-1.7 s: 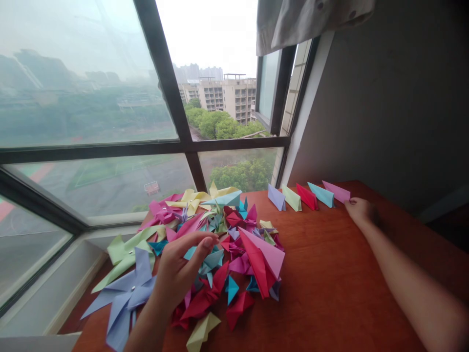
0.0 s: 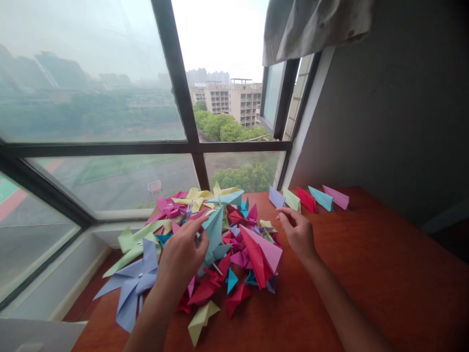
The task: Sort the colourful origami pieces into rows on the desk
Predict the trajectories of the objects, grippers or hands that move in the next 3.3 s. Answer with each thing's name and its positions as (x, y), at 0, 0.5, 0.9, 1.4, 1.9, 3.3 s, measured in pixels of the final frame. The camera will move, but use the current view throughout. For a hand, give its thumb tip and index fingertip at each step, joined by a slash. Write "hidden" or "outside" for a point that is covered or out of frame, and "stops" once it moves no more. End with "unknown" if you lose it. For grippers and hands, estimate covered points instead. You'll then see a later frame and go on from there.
light blue paper airplane: (213, 231) (226, 231) (220, 225) (220, 220) (245, 224) (246, 231)
light blue paper crane: (219, 252) (252, 251) (243, 236) (233, 237) stops
left hand: (205, 233)/(209, 220) (222, 233)/(215, 229) (214, 229)/(212, 228) (211, 225)/(213, 216) (237, 246)/(243, 226) (225, 231)/(222, 229)
right hand: (281, 215)/(277, 212) (264, 241)/(253, 230) (257, 239)/(250, 231) (257, 241)/(251, 230) (263, 236)/(258, 233) (270, 226)/(268, 228)

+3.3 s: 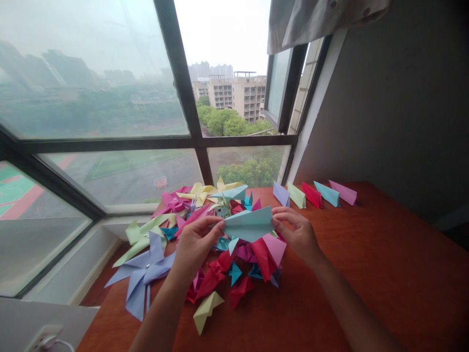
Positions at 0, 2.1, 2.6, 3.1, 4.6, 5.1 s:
light blue paper airplane: (249, 225) (377, 182) (366, 192) stops
left hand: (227, 225)/(226, 223) (231, 228)/(227, 220) (226, 225)/(223, 218) (226, 224)/(223, 218) (202, 225)/(197, 210) (197, 223)/(195, 213)
right hand: (274, 221)/(271, 223) (380, 198)/(383, 200) (373, 203)/(373, 207) (370, 202)/(370, 204) (270, 219)/(267, 219) (272, 219)/(269, 219)

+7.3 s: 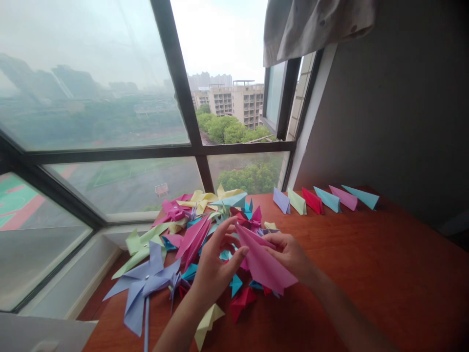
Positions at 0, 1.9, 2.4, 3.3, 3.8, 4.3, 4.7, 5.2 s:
pink paper airplane: (264, 261) (398, 186) (375, 190) (374, 197) stops
pink paper airplane: (193, 241) (193, 241) (193, 241) (196, 241) (197, 240) (199, 234) (198, 236) (203, 229)
left hand: (244, 246)/(237, 220) (231, 237)/(230, 235) (231, 237)/(226, 236) (197, 225)/(197, 222) (192, 233)/(193, 231) (188, 237)/(193, 233) (189, 238)/(191, 241) (187, 224)/(188, 215)
right hand: (259, 247)/(253, 249) (406, 205)/(404, 206) (388, 207)/(392, 209) unknown

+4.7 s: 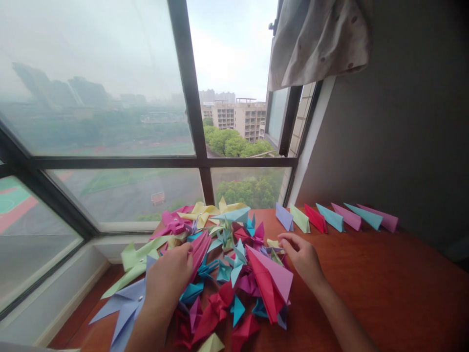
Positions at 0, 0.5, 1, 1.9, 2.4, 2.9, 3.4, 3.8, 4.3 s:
pink paper airplane: (199, 251) (206, 244) (233, 241) (249, 245) (250, 245) (255, 249) stops
left hand: (190, 253)/(192, 257) (191, 239)/(192, 229) (228, 250)/(224, 235) (231, 246)/(229, 251) (223, 243)/(216, 229) (229, 252)/(228, 249) (229, 251)/(227, 248) stops
right hand: (282, 240)/(278, 239) (282, 239)/(277, 239) (277, 248)/(270, 243) (273, 250)/(265, 247) (277, 247)/(270, 247) (284, 241)/(274, 244) (286, 262)/(276, 251) (274, 258)/(270, 258) (277, 254)/(271, 256)

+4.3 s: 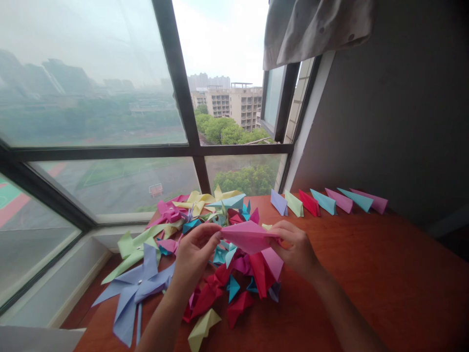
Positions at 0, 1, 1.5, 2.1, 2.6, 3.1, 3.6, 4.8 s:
pink paper airplane: (248, 237) (288, 235) (292, 229) (295, 231) (303, 201) (296, 195) (297, 196) (290, 200)
left hand: (223, 234)/(221, 231) (225, 235)/(223, 233) (223, 234)/(223, 232) (227, 236)/(227, 235) (229, 238)/(228, 238) stops
right hand: (269, 237)/(264, 239) (294, 235)/(298, 238) (301, 229)/(300, 232) (307, 239)/(302, 238) (309, 216)/(310, 221) (302, 207)/(303, 213) (305, 208)/(304, 212) (300, 212)/(298, 210)

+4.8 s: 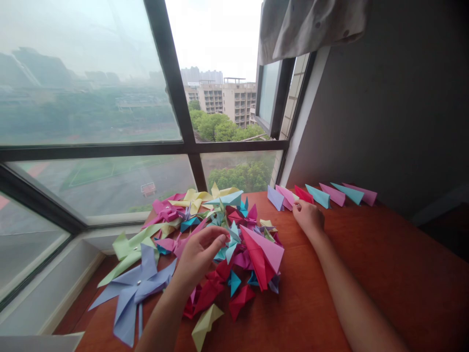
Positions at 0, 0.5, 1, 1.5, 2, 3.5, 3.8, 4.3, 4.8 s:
pink paper airplane: (268, 248) (268, 248) (256, 240) (267, 247) (254, 230) (250, 233) (250, 234) stops
left hand: (229, 237)/(230, 237) (212, 229)/(211, 228) (238, 245)/(243, 246) (237, 245)/(242, 247) (229, 234)/(228, 222) (236, 245)/(238, 239) (232, 240)/(233, 242) (230, 239)/(233, 239) (228, 237)/(230, 235)
right hand: (296, 207)/(294, 205) (278, 218)/(276, 221) (258, 245)/(253, 238) (273, 246)/(270, 241) (276, 228)/(272, 226) (273, 232)/(267, 234) (270, 236)/(265, 237) (271, 231)/(266, 232) (269, 235)/(264, 236)

